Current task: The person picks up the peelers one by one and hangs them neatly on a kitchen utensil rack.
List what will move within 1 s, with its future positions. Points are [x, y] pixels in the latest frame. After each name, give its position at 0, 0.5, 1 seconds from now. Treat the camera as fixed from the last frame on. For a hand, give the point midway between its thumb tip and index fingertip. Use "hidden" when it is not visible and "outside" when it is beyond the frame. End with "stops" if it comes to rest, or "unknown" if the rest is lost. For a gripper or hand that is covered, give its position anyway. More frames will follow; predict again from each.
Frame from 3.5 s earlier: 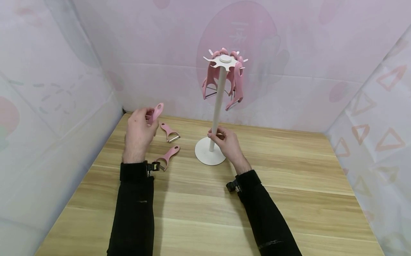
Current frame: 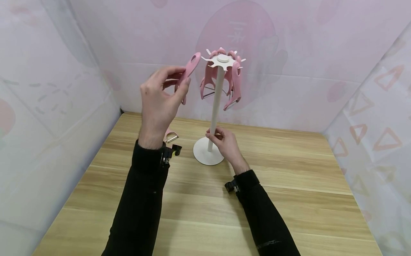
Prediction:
pink peeler: [187, 72] [192, 73] [196, 76]
left hand: [181, 76] [187, 75] [192, 78]

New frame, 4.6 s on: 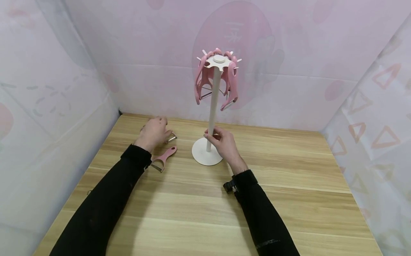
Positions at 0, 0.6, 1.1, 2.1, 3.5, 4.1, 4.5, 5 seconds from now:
pink peeler: [170, 137] [169, 135] [169, 135] [164, 131] [166, 110] [166, 101] [167, 97] [169, 94]
left hand: [163, 128] [159, 132] [159, 131] [158, 131] [160, 108] [161, 97] [162, 93] [165, 91]

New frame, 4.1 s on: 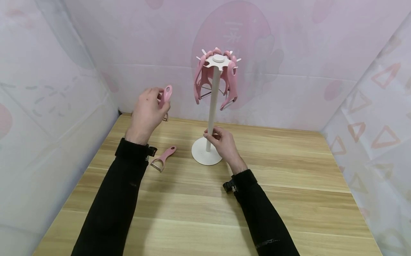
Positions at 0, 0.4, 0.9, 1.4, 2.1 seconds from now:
pink peeler: [165, 100] [166, 97] [168, 94] [170, 93] [180, 94]
left hand: [160, 97] [162, 93] [164, 90] [166, 89] [177, 90]

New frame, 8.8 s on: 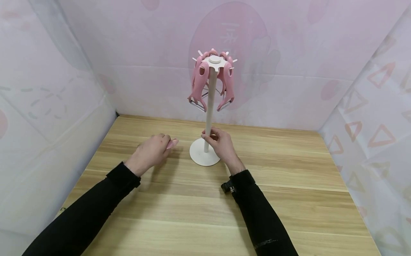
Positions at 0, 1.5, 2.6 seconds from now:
pink peeler: [168, 149] [170, 126] [176, 111]
left hand: [165, 147] [167, 123] [174, 109]

